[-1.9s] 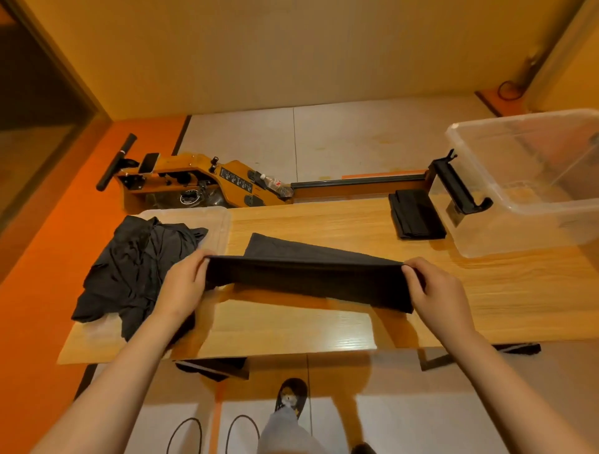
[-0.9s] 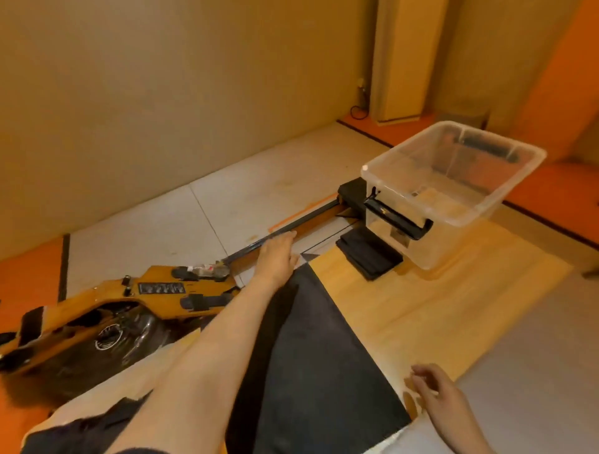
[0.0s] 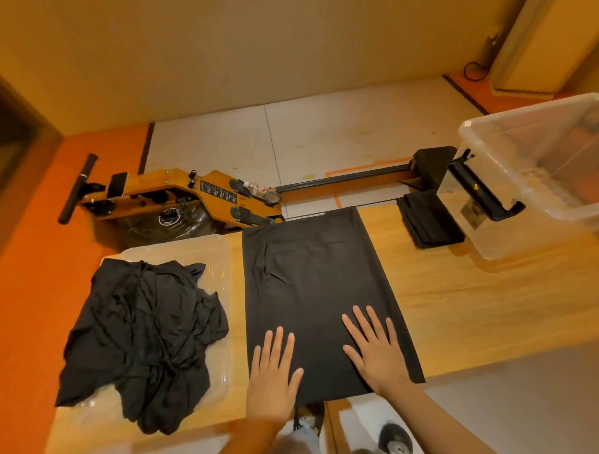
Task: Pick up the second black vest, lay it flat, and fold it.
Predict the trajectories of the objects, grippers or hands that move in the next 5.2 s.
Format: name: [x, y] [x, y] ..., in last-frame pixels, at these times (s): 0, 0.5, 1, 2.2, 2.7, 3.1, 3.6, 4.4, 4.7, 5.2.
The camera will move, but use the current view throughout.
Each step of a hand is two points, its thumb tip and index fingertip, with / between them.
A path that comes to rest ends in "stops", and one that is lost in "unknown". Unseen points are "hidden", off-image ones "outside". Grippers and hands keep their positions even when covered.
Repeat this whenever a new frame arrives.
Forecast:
black vest: [320, 301] [320, 301] [320, 301] [334, 304] [341, 302] [334, 293] [336, 301] [346, 285] [340, 296] [347, 318]
left hand: [295, 358]/[284, 332] [326, 444]/[312, 371] [304, 447]/[304, 374] [303, 413]/[307, 405] [292, 373]/[289, 395] [269, 261]/[274, 273] [281, 270]/[282, 269] [363, 288]/[367, 246] [353, 347]/[357, 344] [362, 424]/[364, 403]
right hand: [351, 337]/[352, 315] [400, 416]/[384, 348] [451, 401]/[403, 355] [453, 377]/[449, 377] [460, 333]/[458, 335] [415, 244]/[412, 248] [383, 244]/[387, 240] [388, 274]/[390, 266] [419, 348]/[424, 343] [456, 400]/[455, 399]

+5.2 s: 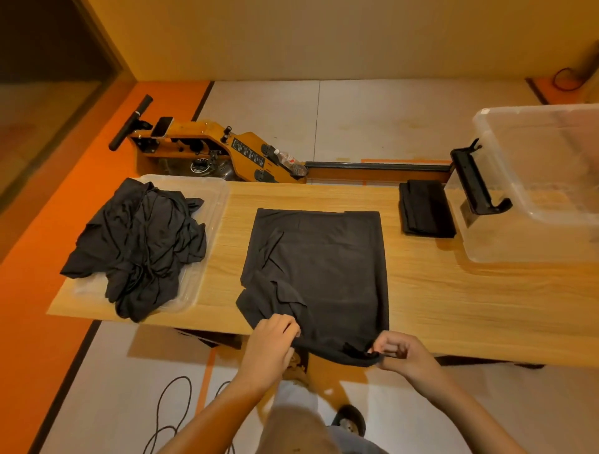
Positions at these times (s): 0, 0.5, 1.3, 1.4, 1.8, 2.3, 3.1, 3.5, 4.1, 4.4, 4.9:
black vest: [318, 283] [319, 283] [321, 234] [320, 233] [320, 251] [320, 260] [331, 258] [323, 261] [319, 260] [312, 262] [312, 262]
left hand: [291, 364]/[296, 346] [274, 360]/[280, 349] [274, 242]/[277, 244] [271, 244]/[276, 246] [248, 300]/[256, 290] [230, 342]/[238, 330] [279, 201]/[271, 203] [273, 195]/[267, 198] [263, 196]/[263, 194] [267, 233]/[272, 210] [270, 322]/[267, 281]
right hand: [375, 365]/[371, 361] [397, 340]/[396, 343] [366, 239]/[359, 234] [370, 238]/[362, 230] [391, 315]/[381, 306] [375, 345]/[367, 339] [284, 276]/[289, 267] [264, 272]/[266, 268] [243, 275]/[247, 273] [293, 284]/[306, 274] [315, 336]/[347, 303]

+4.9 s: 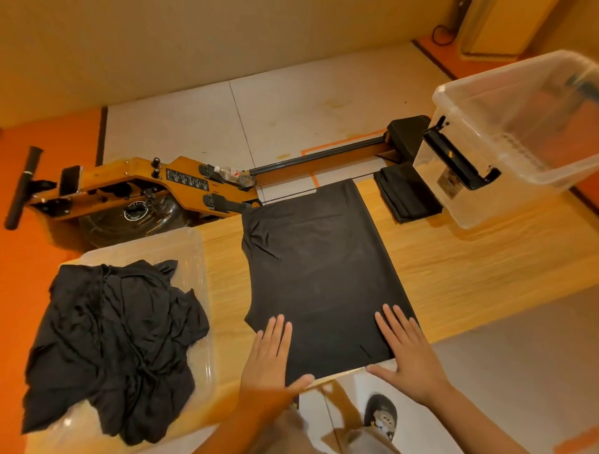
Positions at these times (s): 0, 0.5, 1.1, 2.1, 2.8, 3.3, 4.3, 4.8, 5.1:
black vest: [323, 276] [323, 276] [316, 296] [308, 281] [309, 274] [322, 282] [308, 87] [317, 266] [330, 302]
left hand: [316, 370]/[288, 324] [277, 416]/[296, 361] [263, 378]/[273, 387] [239, 254]/[233, 261] [265, 226]/[244, 215] [351, 221]/[360, 215] [255, 73]/[257, 69] [305, 326]/[306, 307] [330, 382]/[332, 369]
right hand: [365, 362]/[378, 314] [435, 378]/[399, 342] [410, 319]/[405, 319] [358, 214]/[359, 219] [364, 223]/[378, 215] [381, 262]/[384, 262] [367, 51]/[361, 46] [379, 307]/[368, 299] [399, 344]/[391, 341]

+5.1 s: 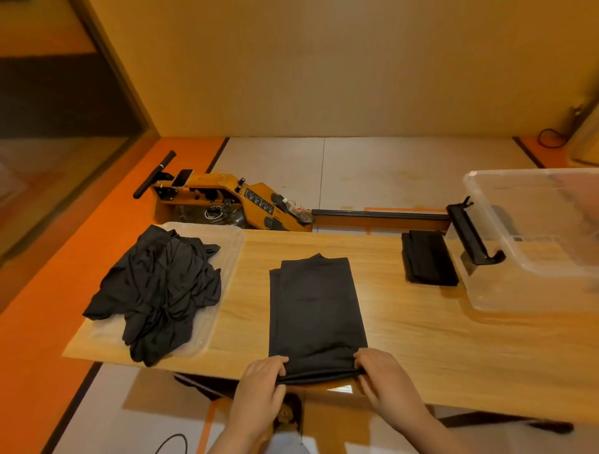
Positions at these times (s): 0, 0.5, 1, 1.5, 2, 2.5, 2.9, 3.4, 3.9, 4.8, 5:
black vest: [315, 320] [320, 344] [326, 343] [325, 347] [319, 336] [308, 330] [318, 332] [316, 345] stops
left hand: [285, 379]/[291, 369] [283, 349]/[281, 348] [288, 287]/[286, 287] [319, 328]/[312, 305] [297, 316]/[313, 298] [309, 322]/[295, 305] [304, 328]/[302, 303] [302, 294]/[298, 275] [302, 286]/[287, 269] [312, 373]/[296, 343] [304, 389]/[302, 338]
right hand: [358, 376]/[351, 370] [355, 354]/[356, 355] [356, 290]/[353, 289] [325, 323]/[322, 308] [304, 337]/[319, 316] [319, 321]/[315, 304] [323, 311]/[333, 297] [310, 290]/[311, 274] [313, 285]/[322, 268] [303, 390]/[320, 347] [336, 412]/[323, 340]

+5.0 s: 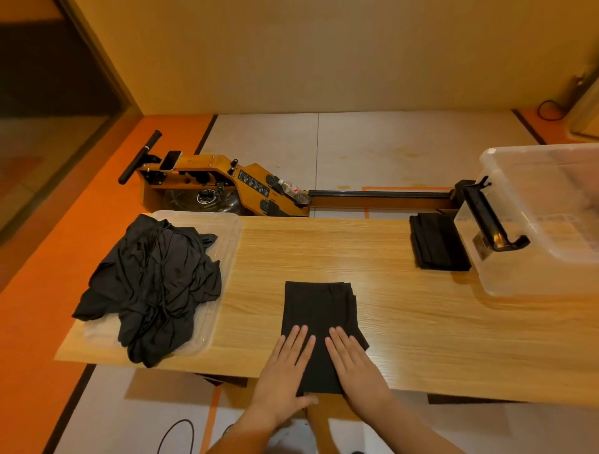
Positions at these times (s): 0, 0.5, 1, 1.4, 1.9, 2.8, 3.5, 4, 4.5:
black vest: [321, 332] [319, 331] [323, 326] [321, 327] [321, 326] [316, 321] [314, 326] [385, 243] [380, 274]
left hand: [315, 383]/[311, 331] [294, 392]/[309, 350] [293, 298]/[296, 306] [294, 293]/[291, 303] [294, 300]/[291, 309] [306, 315]/[300, 300] [305, 314]/[307, 307] [356, 245]/[363, 239] [358, 264]/[351, 248]
right hand: [348, 404]/[333, 332] [339, 382]/[326, 350] [341, 299]/[335, 303] [342, 292]/[346, 298] [343, 297]/[347, 304] [313, 323]/[315, 302] [325, 312]/[326, 299] [392, 275]/[395, 258] [399, 279]/[404, 270]

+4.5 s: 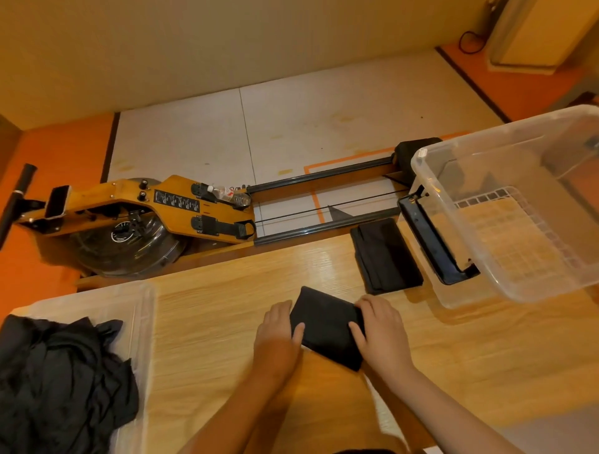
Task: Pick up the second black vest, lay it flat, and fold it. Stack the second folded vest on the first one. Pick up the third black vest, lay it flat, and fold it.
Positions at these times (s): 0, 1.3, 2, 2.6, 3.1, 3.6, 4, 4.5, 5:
black vest: [328, 326] [384, 257] stops
black vest: [70, 388] [70, 388] [70, 388] [70, 388] [70, 388] [70, 388] [70, 388] [107, 384] [75, 320]
left hand: [301, 318]/[290, 296] [366, 241]/[359, 244] [366, 245]/[360, 242] [369, 262]/[356, 247] [358, 265]/[348, 249] [235, 344]/[225, 315] [90, 405]/[57, 382] outside outside
right hand: [350, 323]/[353, 309] [402, 267]/[412, 273] [409, 268]/[424, 268] [377, 290]/[381, 269] [376, 290]/[382, 261] [268, 353]/[265, 319] [121, 397]/[119, 351] [43, 383]/[53, 380] outside

